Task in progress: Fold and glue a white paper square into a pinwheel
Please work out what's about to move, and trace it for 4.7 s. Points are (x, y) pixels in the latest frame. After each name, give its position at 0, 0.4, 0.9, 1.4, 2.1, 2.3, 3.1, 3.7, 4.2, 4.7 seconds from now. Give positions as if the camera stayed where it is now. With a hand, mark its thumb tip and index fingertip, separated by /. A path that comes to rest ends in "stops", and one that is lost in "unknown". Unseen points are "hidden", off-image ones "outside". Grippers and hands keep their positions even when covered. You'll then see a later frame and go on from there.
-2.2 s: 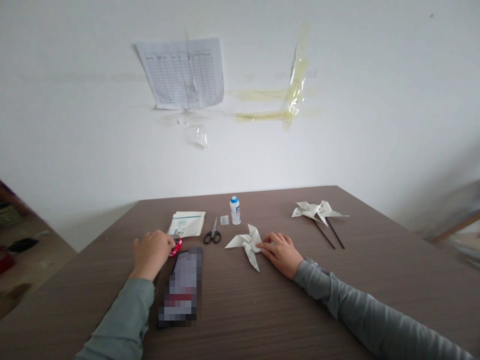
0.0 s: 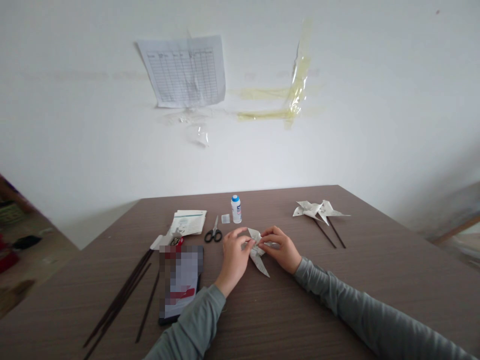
right hand: (256, 244)/(256, 246) (256, 242)/(257, 244) (258, 241)/(260, 245) (260, 243)/(261, 245) (257, 245)/(260, 246) (257, 245)/(259, 247) (259, 245)/(258, 247) (259, 245)/(263, 246) (259, 247)/(259, 234) (260, 246)/(259, 230)

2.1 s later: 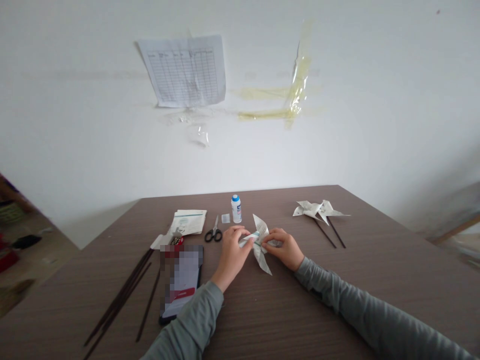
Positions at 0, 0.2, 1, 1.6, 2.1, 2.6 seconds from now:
left hand: (249, 238)/(250, 237) (250, 241)/(250, 237) (252, 244)/(254, 243) (256, 247)/(255, 244) stops
right hand: (257, 244)/(261, 245) (258, 244)/(260, 246) (259, 244)/(259, 246) (260, 244)/(263, 245) (260, 246)/(259, 233) (261, 245)/(260, 230)

